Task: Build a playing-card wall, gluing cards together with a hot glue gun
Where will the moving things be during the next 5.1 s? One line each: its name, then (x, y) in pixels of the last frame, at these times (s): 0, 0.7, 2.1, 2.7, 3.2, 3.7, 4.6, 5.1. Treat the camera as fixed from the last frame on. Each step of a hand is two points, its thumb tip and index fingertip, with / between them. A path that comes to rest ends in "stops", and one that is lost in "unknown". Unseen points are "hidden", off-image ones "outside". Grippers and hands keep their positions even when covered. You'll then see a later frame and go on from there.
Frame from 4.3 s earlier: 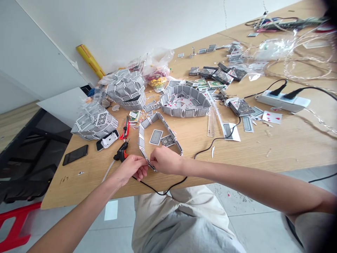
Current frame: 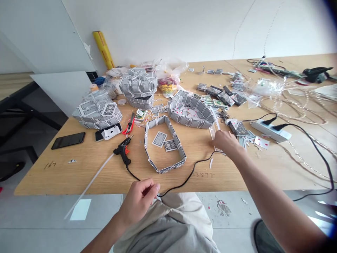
clear plastic ruler: (214, 134) (153, 151) (151, 147) (133, 148) (126, 151) (167, 156) (185, 141) (185, 141)
left hand: (160, 184)/(151, 200) (160, 177)/(153, 159) (155, 153)/(149, 157) (138, 147)/(132, 153) (136, 152)/(132, 162) (162, 173)/(157, 162) (157, 170)/(149, 160) (155, 166)/(148, 157)
right hand: (214, 142)/(215, 140) (173, 170)/(170, 177) (154, 169)/(154, 171) (147, 167)/(154, 168) (149, 172)/(152, 161) (178, 179)/(174, 169) (156, 158)/(161, 159) (147, 156)/(150, 159)

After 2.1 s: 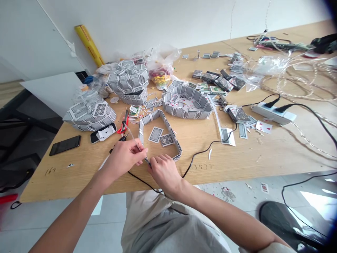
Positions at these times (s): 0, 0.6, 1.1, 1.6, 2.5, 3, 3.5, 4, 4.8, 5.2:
clear plastic ruler: (138, 145) (119, 149) (112, 153) (159, 153) (183, 131) stops
left hand: (149, 150)/(143, 155) (130, 146)/(126, 153) (128, 152)/(125, 162) (156, 170)/(152, 159) (154, 167)/(144, 158) (150, 164)/(142, 154) (148, 164)/(141, 156) stops
right hand: (152, 166)/(152, 168) (144, 164)/(151, 165) (145, 170)/(147, 158) (172, 175)/(169, 165) (149, 155)/(156, 156) (139, 155)/(143, 157) (139, 159)/(145, 158) (138, 157)/(144, 157) stops

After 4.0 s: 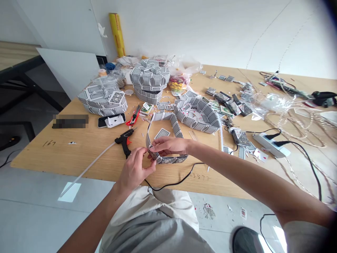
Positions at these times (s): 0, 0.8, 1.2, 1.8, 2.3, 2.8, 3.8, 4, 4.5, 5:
left hand: (152, 159)/(150, 151) (154, 161)/(149, 151) (153, 160)/(148, 151) (153, 160)/(148, 153) (152, 161)/(147, 154) (153, 160)/(149, 154) (153, 160)/(148, 149) (152, 160)/(148, 149) (151, 160)/(148, 149) (149, 158)/(148, 144)

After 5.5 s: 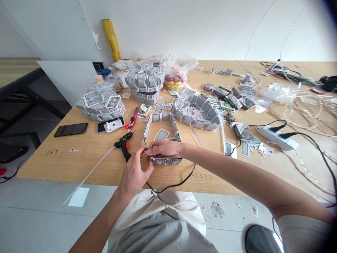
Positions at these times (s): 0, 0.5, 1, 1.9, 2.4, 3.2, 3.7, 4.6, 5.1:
ring-shaped playing-card wall: (162, 138) (162, 139) (163, 139) (162, 137) (168, 134) stops
folded playing-card piece: (148, 155) (148, 155) (147, 157) (145, 149) (151, 146) (153, 146) (153, 146) (153, 146) (154, 148)
left hand: (148, 161)/(146, 148) (149, 162)/(146, 148) (149, 160)/(146, 148) (147, 152)/(145, 157) (146, 153)/(144, 141) (149, 152)/(147, 142) (149, 151)/(147, 141) (151, 151)/(149, 143) (153, 155)/(148, 145)
right hand: (143, 156)/(150, 154) (143, 157)/(150, 155) (141, 156)/(148, 155) (138, 148)/(144, 150) (151, 146)/(147, 147) (152, 145)/(152, 148) (153, 144)/(148, 149) (153, 145)/(150, 150) (155, 148)/(151, 152)

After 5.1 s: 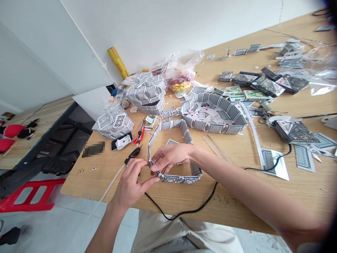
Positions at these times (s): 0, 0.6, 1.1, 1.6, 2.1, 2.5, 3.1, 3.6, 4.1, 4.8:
left hand: (157, 176)/(149, 166) (155, 175)/(150, 166) (155, 175)/(150, 167) (154, 175)/(150, 167) (151, 173)/(150, 166) (151, 173)/(150, 166) (153, 173)/(150, 163) (156, 171)/(150, 161) stops
right hand: (151, 173)/(154, 173) (150, 172)/(154, 173) (151, 173)/(156, 173) (151, 173)/(153, 173) (149, 171)/(151, 172) (149, 171)/(151, 173) (156, 167)/(159, 175) (155, 162)/(159, 170) (154, 161)/(160, 168) (155, 160)/(162, 166)

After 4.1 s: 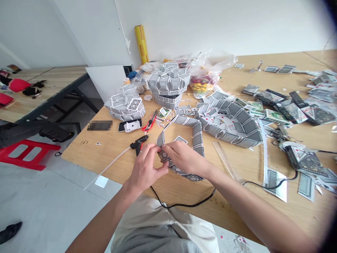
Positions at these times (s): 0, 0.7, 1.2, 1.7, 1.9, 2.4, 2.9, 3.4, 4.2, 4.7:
ring-shaped playing-card wall: (181, 147) (182, 147) (182, 146) (183, 146) (183, 146) (182, 146) (183, 146) (183, 145) (184, 140) (184, 140)
right hand: (165, 151)/(170, 159) (166, 150)/(173, 157) (166, 149)/(173, 157) (166, 148)/(173, 157) (166, 147)/(173, 155) (166, 148)/(173, 157) (167, 149)/(172, 157) (165, 148)/(172, 157) (173, 160)/(165, 150) (173, 161)/(167, 151)

